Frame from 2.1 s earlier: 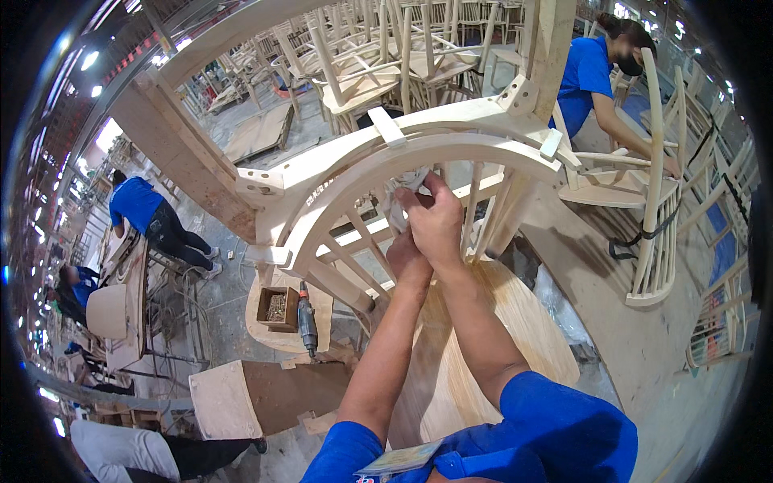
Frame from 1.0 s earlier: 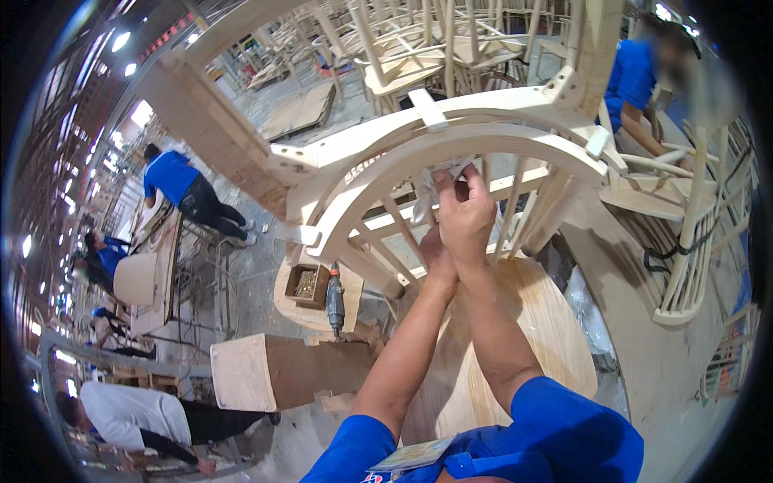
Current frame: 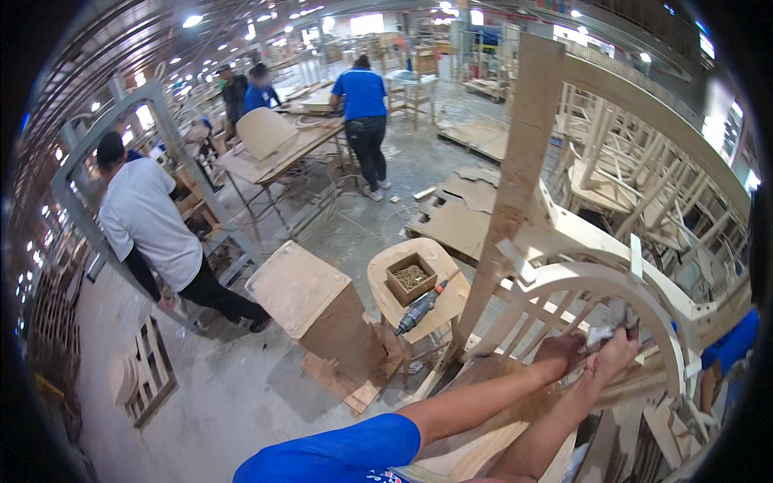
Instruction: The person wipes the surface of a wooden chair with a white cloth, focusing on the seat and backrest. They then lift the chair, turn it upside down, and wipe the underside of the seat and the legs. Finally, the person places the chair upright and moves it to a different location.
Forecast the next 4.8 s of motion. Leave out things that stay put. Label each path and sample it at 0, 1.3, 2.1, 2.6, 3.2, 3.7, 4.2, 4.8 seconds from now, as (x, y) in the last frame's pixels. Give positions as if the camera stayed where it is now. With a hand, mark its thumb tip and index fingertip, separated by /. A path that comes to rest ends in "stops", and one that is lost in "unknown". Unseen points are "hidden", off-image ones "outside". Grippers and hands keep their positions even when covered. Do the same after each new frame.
crumpled white cloth: (610, 325) (596, 316) (598, 304) (602, 329) (602, 310) (605, 319) (592, 294) (544, 369)
left hand: (587, 351)/(583, 341) (571, 350)/(567, 335) (574, 345)/(567, 332) (577, 345)/(570, 335) (577, 341)/(570, 335) (581, 336)/(572, 334) (586, 338)/(578, 335) (517, 385)/(512, 379)
right hand: (624, 316)/(627, 308) (594, 330)/(596, 322) (602, 317)/(612, 308) (611, 325)/(615, 314) (595, 323)/(607, 313) (601, 321)/(606, 305) (583, 304)/(588, 297) (554, 379)/(559, 363)

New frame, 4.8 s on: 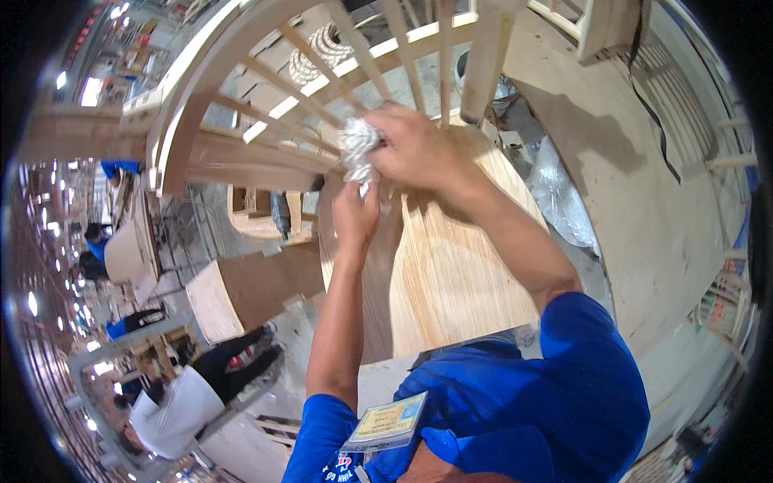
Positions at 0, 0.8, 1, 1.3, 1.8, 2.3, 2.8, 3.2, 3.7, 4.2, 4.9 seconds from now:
crumpled white cloth: (359, 147) (444, 408) (463, 367) (485, 202) (493, 334) (439, 276) (363, 196) (484, 317) (533, 176) (501, 171) (578, 240)
small white cloth wad: hidden hidden hidden hidden (495, 401) (500, 396) (507, 384) (486, 398) (509, 396) (515, 391) (499, 356)
left hand: (377, 176)/(370, 173) (439, 432)/(432, 431) (463, 461)/(459, 464) (461, 425)/(458, 425) (495, 395)/(496, 397) (499, 389)/(502, 393) (505, 376)/(506, 381) (485, 391)/(488, 394) (508, 389)/(510, 394) (515, 383)/(517, 390) (504, 352)/(506, 347)
right hand: (381, 142)/(372, 123) (444, 410)/(444, 402) (468, 373)/(465, 361) (479, 219)/(486, 202) (498, 340)/(495, 333) (401, 234)/(396, 220) (362, 203)/(361, 186) (486, 316)/(482, 305) (531, 188)/(530, 166) (498, 178)/(498, 161) (578, 232)/(571, 223)

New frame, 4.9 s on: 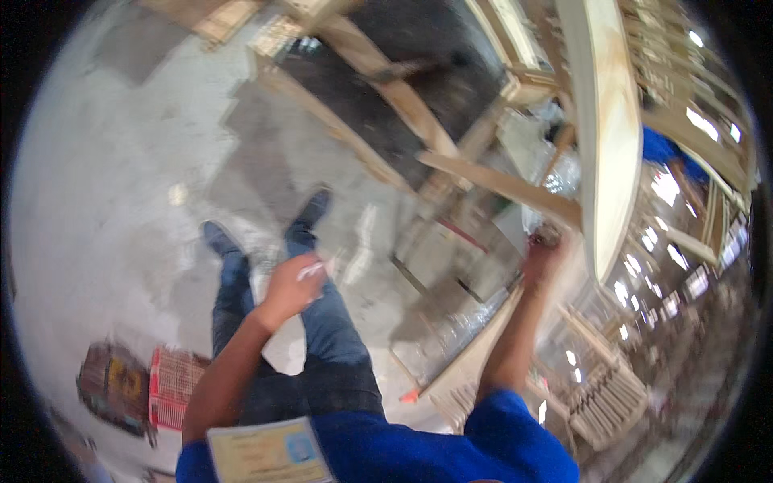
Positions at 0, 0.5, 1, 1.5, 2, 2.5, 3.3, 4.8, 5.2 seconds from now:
crumpled white cloth: (546, 234) (505, 239) (450, 303) (463, 229) (474, 64) (426, 107) (391, 32) (456, 40) (427, 56)
small white cloth wad: (309, 272) (281, 231) (249, 178) (217, 116) outside outside (225, 13) outside outside
left hand: (328, 272)/(326, 266) (551, 215)/(558, 188) (428, 209)/(420, 198) (242, 104)/(243, 105) outside outside (252, 9)/(229, 26) outside outside
right hand: (564, 230)/(554, 217) (544, 233)/(542, 213) (455, 273)/(447, 265) (466, 155)/(451, 152) (437, 47)/(437, 63) (447, 88)/(435, 95) (446, 40)/(409, 38) (471, 31)/(450, 51) (491, 60)/(468, 67)

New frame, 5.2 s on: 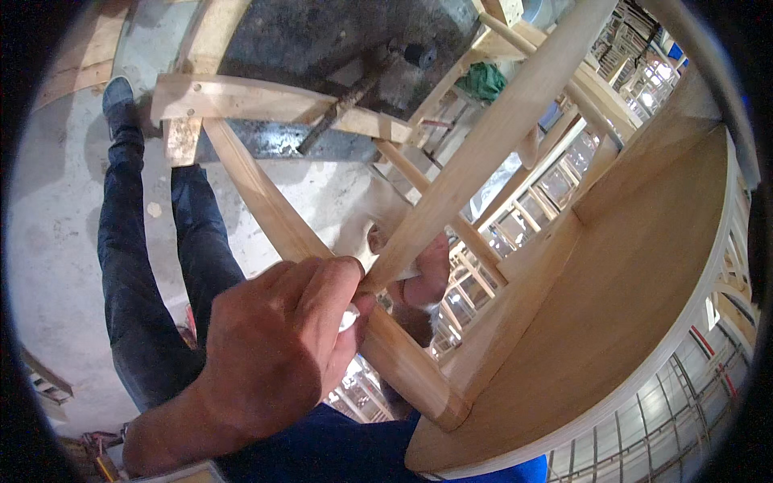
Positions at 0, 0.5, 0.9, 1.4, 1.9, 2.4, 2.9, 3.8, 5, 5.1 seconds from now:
light wooden spindle-back chair: (610, 272) (610, 272) (610, 272) (603, 258) (561, 191) (475, 296) (506, 375) (558, 314) (589, 285) (585, 291)
crumpled white cloth: (360, 235) (300, 243) (420, 247) (506, 249) (568, 157) (511, 259) (515, 357) hidden (607, 262) (603, 257)
left hand: (352, 318)/(350, 286) (345, 313)/(338, 296) (251, 311)/(221, 304) (531, 343)/(483, 276) (526, 374)/(423, 263) (341, 465)/(295, 451) outside/(501, 470) (631, 354)/(631, 317) (617, 302)/(622, 283) (615, 304)/(620, 284)
right hand: (418, 258)/(399, 240) (364, 265)/(344, 256) (350, 266)/(342, 256) (507, 263)/(510, 252) (565, 182)/(542, 160) (523, 268)/(513, 244) (505, 360)/(512, 356) (535, 315)/(540, 307) (596, 264)/(601, 260) (599, 258)/(603, 256)

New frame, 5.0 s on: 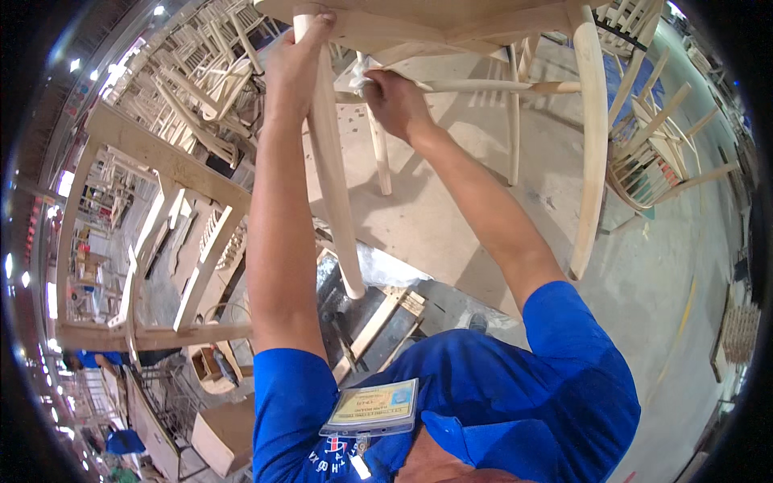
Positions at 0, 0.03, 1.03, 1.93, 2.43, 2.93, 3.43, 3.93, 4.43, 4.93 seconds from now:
light wooden spindle-back chair: (435, 42) (454, 36) (426, 53) (386, 57) (380, 73) (429, 60) (440, 46) (447, 43) (453, 76) (487, 92)
crumpled white cloth: (360, 76) (373, 75) (346, 181) (374, 110) (388, 100) (511, 109) (525, 136) (533, 114) (535, 176) (594, 221)
left hand: (339, 16)/(329, 37) (351, 7)/(339, 28) outside/(335, 11) (332, 5)/(327, 14) (334, 8)/(327, 13) (326, 11)/(312, 18) (327, 22)/(318, 41) (330, 37)/(328, 51) (328, 101)/(328, 96) (330, 112)/(322, 107)
right hand: (381, 88)/(378, 75) (379, 82)/(375, 67) (352, 169)/(351, 160) (372, 102)/(379, 98) (389, 94)/(392, 90) (505, 104)/(514, 105) (525, 129)/(532, 133) (539, 103)/(536, 99) (543, 151)/(543, 146) (596, 224)/(595, 211)

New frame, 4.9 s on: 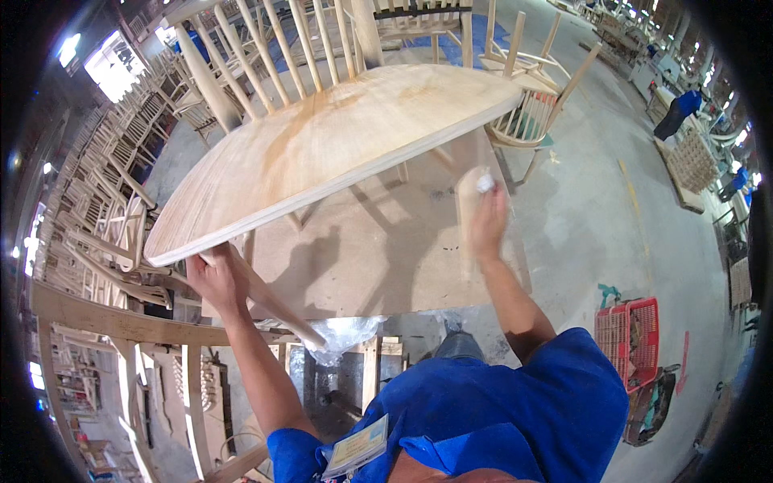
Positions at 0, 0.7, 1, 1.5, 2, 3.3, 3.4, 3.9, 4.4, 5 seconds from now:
light wooden spindle-back chair: (332, 139) (303, 148) (290, 168) (284, 168) (299, 137) (317, 114) (313, 111) (240, 106) stops
crumpled white cloth: (484, 184) (408, 132) (378, 169) (389, 227) (359, 168) (427, 199) (448, 223) (487, 222) (487, 270) (442, 324)
small white cloth wad: hidden hidden (296, 164) (288, 163) (299, 161) (353, 179) (355, 183) (237, 149) (390, 348) (450, 406)
left hand: (215, 230)/(207, 228) (280, 159)/(274, 189) (313, 152)/(299, 168) (297, 157)/(291, 173) (309, 155)/(301, 169) (389, 186)/(350, 168) (394, 189)/(352, 167) (264, 147)/(240, 153) (391, 341)/(396, 347) (449, 394)/(452, 398)
right hand: (487, 186)/(481, 176) (408, 148)/(406, 141) (382, 169)/(376, 172) (406, 241)/(402, 227) (365, 160)/(351, 158) (423, 202)/(423, 203) (446, 225)/(447, 224) (485, 219)/(487, 220) (485, 269)/(484, 261) (444, 327)/(431, 322)

